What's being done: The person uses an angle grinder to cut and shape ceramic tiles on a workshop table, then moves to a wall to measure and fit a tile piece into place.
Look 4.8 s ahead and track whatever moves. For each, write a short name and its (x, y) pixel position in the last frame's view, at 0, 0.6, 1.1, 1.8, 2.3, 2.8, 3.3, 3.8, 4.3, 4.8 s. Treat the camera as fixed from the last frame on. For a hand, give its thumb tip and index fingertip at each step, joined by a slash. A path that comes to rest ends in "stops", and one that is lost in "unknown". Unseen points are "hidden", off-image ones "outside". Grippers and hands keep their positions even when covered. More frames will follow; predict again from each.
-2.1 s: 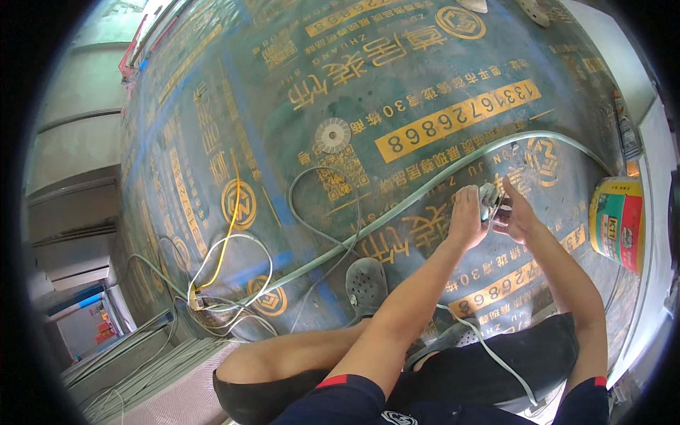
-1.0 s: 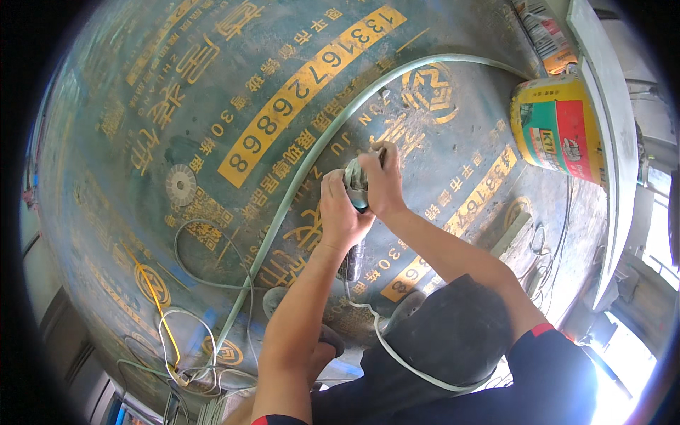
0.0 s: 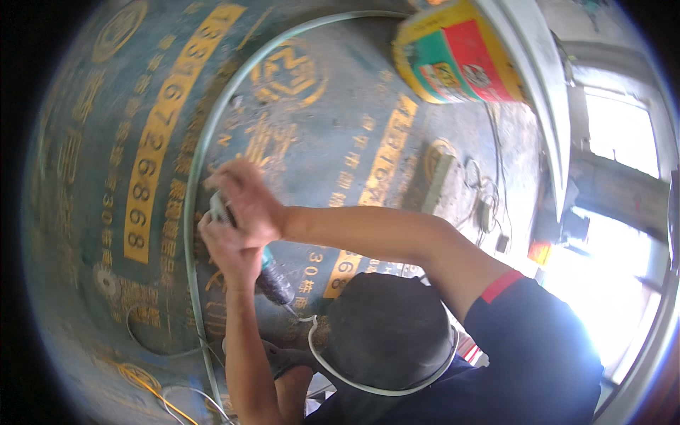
teal angle grinder: (261, 260) (261, 256) (260, 257) (256, 253) (254, 255) (243, 248) (226, 246) (241, 249) stops
brown grinding disc: (238, 186) (227, 196) (231, 195) (228, 194) (225, 196) (215, 190) (224, 187) (325, 161) stops
left hand: (265, 228)/(224, 209) (255, 220)/(204, 200) (254, 213)/(208, 199) (253, 214)/(207, 199) (250, 214)/(204, 198) (230, 211)/(195, 191) (210, 225)/(185, 205) (164, 235)/(150, 223) (116, 260)/(92, 266) (93, 263)/(94, 266)
right hand: (219, 226)/(213, 183) (227, 205)/(242, 187) (229, 197)/(233, 174) (232, 192)/(239, 172) (231, 197)/(237, 171) (229, 160)/(231, 154) (238, 183)/(229, 184) (334, 190)/(335, 202) (340, 212)/(337, 211) (442, 266)/(436, 252)

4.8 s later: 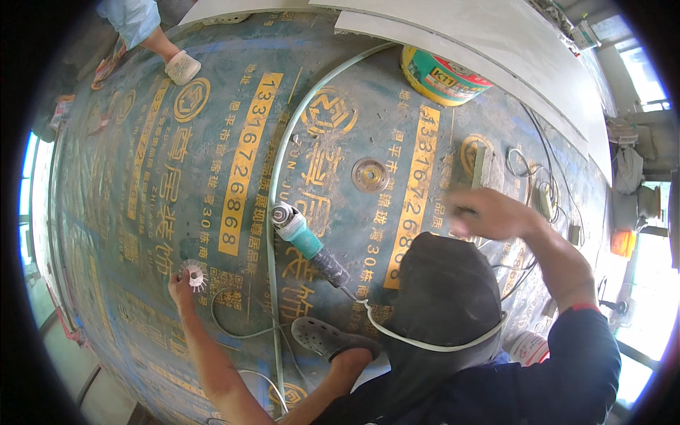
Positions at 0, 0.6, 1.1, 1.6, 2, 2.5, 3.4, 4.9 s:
silver slotted cutting blade: (193, 276) (207, 247) (263, 219) (265, 219) (267, 218) (264, 222) (285, 213) (265, 220)
white grinder power cord: (430, 346) (461, 190) (424, 229) (371, 276) stops
left hand: (183, 267)/(184, 271) (199, 233)/(197, 236) (262, 211)/(263, 216) (267, 213)/(266, 217) (268, 211)/(267, 217) (264, 211)/(263, 219) (271, 210)/(272, 205) (269, 209)/(269, 218)
right hand: (454, 230)/(452, 223) (511, 206)/(517, 213) (467, 207)/(477, 201) (303, 210)/(320, 204) (289, 211)/(301, 209) (287, 216)/(300, 216) (305, 197)/(302, 191) (280, 221)/(274, 214)

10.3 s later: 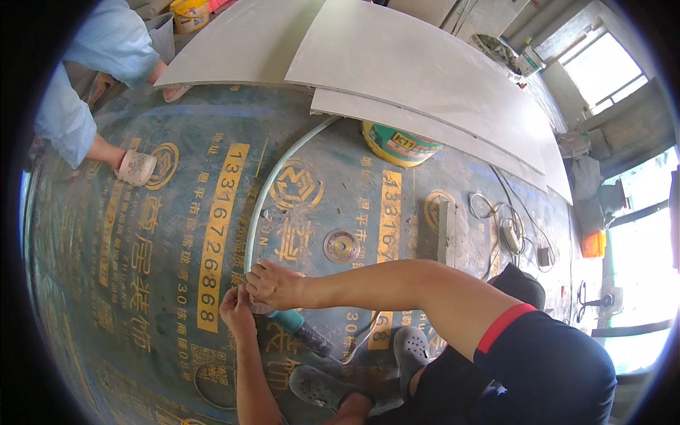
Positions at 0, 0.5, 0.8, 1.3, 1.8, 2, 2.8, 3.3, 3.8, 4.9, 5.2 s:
teal angle grinder: (289, 320) (289, 320) (289, 320) (291, 319) (301, 304) (302, 309) (301, 311) (303, 310) (305, 316) (293, 325) (293, 319)
silver slotted cutting blade: (258, 301) (257, 302) (260, 301) (263, 293) (284, 270) (278, 276) (269, 285) (265, 286) (268, 293) (269, 297) (277, 301)
left hand: (239, 284)/(246, 294) (239, 282)/(244, 292) (234, 278)/(247, 287) (242, 276)/(252, 279) (304, 289)/(268, 284) (302, 292)/(268, 287) (306, 298)/(270, 288) (306, 297)/(270, 289) (306, 301)/(269, 290) (302, 310)/(264, 298) (300, 305)/(264, 296)
right hand: (255, 300)/(258, 286) (256, 294)/(258, 282) (259, 294)/(261, 286) (265, 296)/(264, 286) (287, 273)/(293, 264) (270, 274)/(271, 259) (254, 288)/(262, 277) (247, 283)/(264, 272) (246, 280)/(269, 279) (247, 267)/(265, 279) (252, 274)/(268, 282)

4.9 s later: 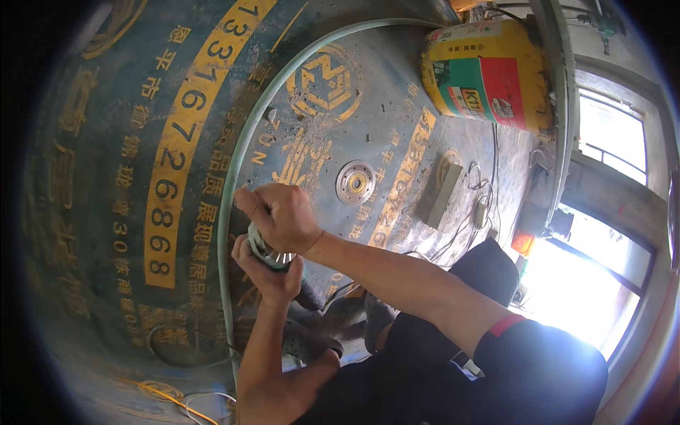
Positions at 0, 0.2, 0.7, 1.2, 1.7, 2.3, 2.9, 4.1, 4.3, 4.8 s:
teal angle grinder: (282, 268) (283, 261) (256, 250) (323, 256) (557, 252) (546, 271) (532, 265) (432, 141) stops
silver slotted cutting blade: (273, 246) (275, 245) (271, 242) (258, 234) (619, 204) (568, 253) (561, 246) (447, 76) (451, 73) (450, 80)
left hand: (301, 255)/(251, 235) (298, 247)/(248, 228) (280, 243)/(234, 228) (348, 267)/(308, 208) (513, 312)/(518, 263) (506, 289)/(523, 298) (486, 283)/(504, 250) (229, 18)/(225, 23) (228, 21)/(222, 27) (225, 28)/(223, 29)
right hand: (244, 197)/(263, 214) (244, 203)/(263, 214) (205, 229)/(211, 208) (393, 272)/(370, 253) (561, 308)/(571, 251) (547, 286)/(549, 259) (537, 276)/(533, 252) (415, 150)/(464, 136) stops

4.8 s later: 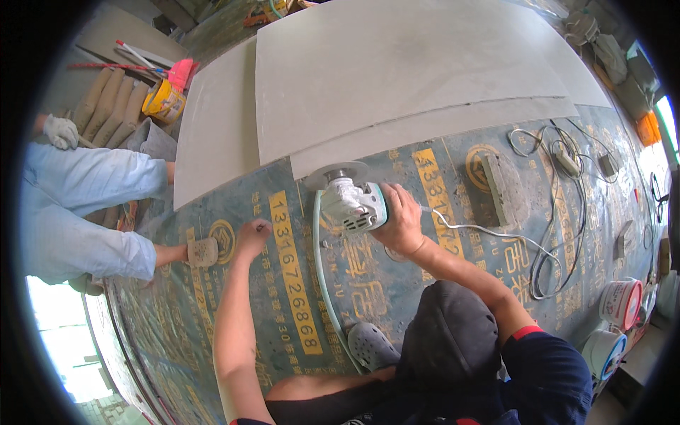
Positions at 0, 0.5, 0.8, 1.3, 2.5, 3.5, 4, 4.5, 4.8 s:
teal angle grinder: (367, 207) (382, 220) (371, 212) (364, 205) (414, 188) (463, 169) (493, 160) (511, 152) (523, 148)
silver slotted cutting blade: (337, 175) (356, 193) (347, 184) (341, 176) (396, 154) (455, 133) (488, 127) (510, 121) (523, 119)
left hand: (267, 229)/(269, 228) (276, 239)/(282, 238) (262, 178)/(269, 183) (282, 165)/(291, 172) (281, 170)/(284, 171) (259, 171)/(260, 173) (258, 171)/(258, 173) (246, 173)/(247, 174) (244, 168)/(245, 172)
right hand: (370, 216)/(379, 186) (386, 230)/(393, 201) (377, 225)/(384, 192) (372, 218)/(379, 186) (405, 209)/(424, 174) (450, 186)/(470, 159) (476, 176)/(488, 153) (495, 166)/(503, 148) (506, 162)/(510, 147)

